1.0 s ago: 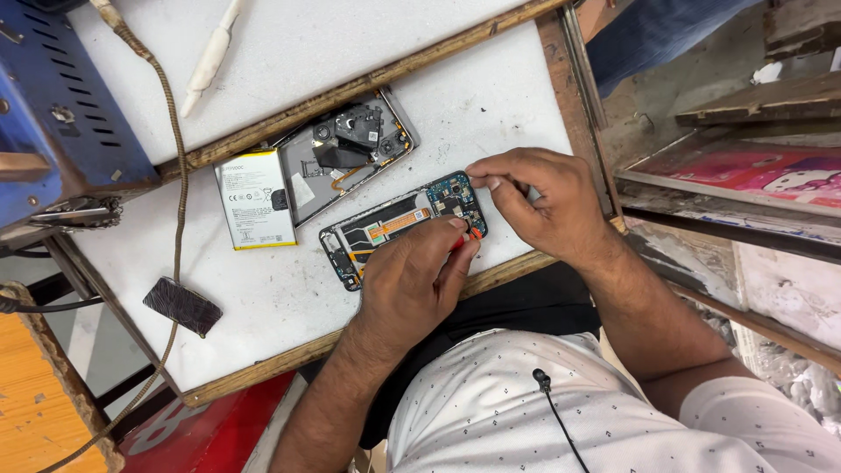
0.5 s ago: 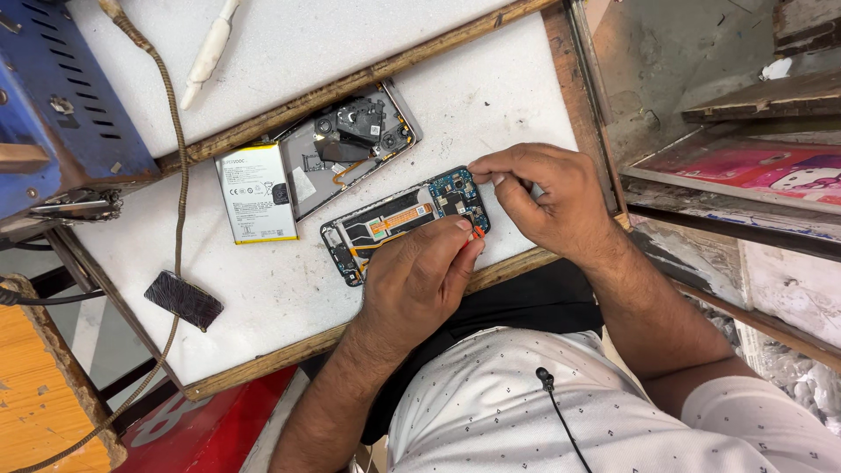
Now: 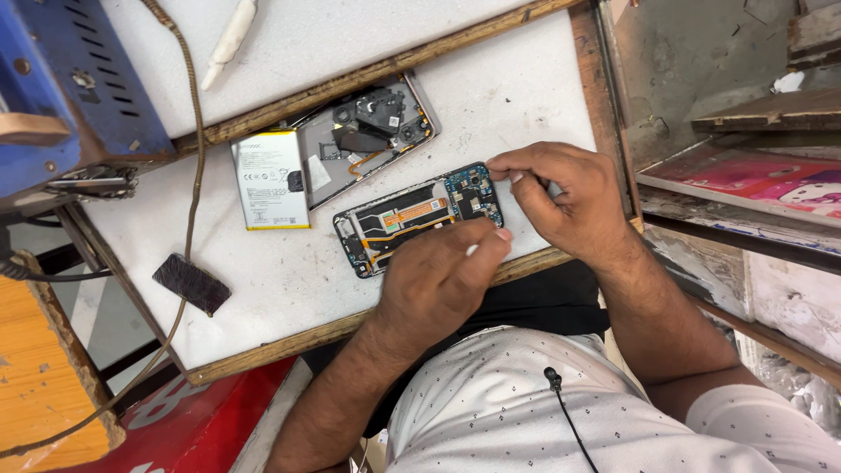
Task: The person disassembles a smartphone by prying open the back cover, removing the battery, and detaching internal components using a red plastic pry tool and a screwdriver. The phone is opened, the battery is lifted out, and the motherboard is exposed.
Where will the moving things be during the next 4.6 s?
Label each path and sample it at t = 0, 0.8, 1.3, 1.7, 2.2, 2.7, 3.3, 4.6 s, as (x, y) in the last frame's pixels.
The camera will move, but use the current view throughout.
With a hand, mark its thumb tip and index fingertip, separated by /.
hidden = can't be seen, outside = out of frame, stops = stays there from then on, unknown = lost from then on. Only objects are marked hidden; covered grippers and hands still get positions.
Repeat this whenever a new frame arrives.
red precision screwdriver: (491, 239) (512, 266) (531, 261) (518, 254) (532, 257) (512, 257) (504, 254) hidden
thin metal tweezers: (553, 189) (549, 188) (552, 181) (558, 177) (565, 173) (542, 186) (544, 186) hidden
left hand: (498, 250)/(501, 238) (530, 281)/(529, 276) (538, 279)/(541, 274) (529, 273)/(527, 266) (537, 275)/(574, 251) (521, 279)/(532, 263) (517, 275)/(525, 268) (507, 254)/(524, 229)
right hand: (518, 169)/(497, 162) (518, 173)/(494, 162) (524, 171)/(496, 159) (529, 170)/(503, 155) (533, 163)/(509, 151) (512, 170)/(489, 161) stops

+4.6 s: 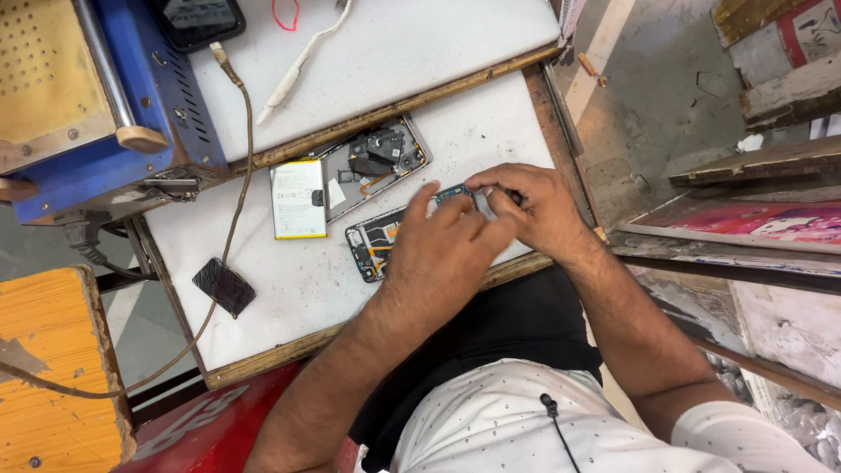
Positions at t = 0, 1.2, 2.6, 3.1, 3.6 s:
red precision screwdriver: hidden hidden (445, 217) (361, 196) (249, 226)
thin metal tweezers: hidden hidden (524, 195) (514, 244) hidden
left hand: (492, 246)/(504, 223) (494, 232)/(508, 217) (467, 225)/(452, 192) (366, 188)/(335, 165) (240, 211)/(193, 187)
right hand: (492, 191)/(473, 182) (489, 189)/(474, 179) (494, 188)/(478, 178) (489, 241)/(491, 230) (483, 252)/(482, 236)

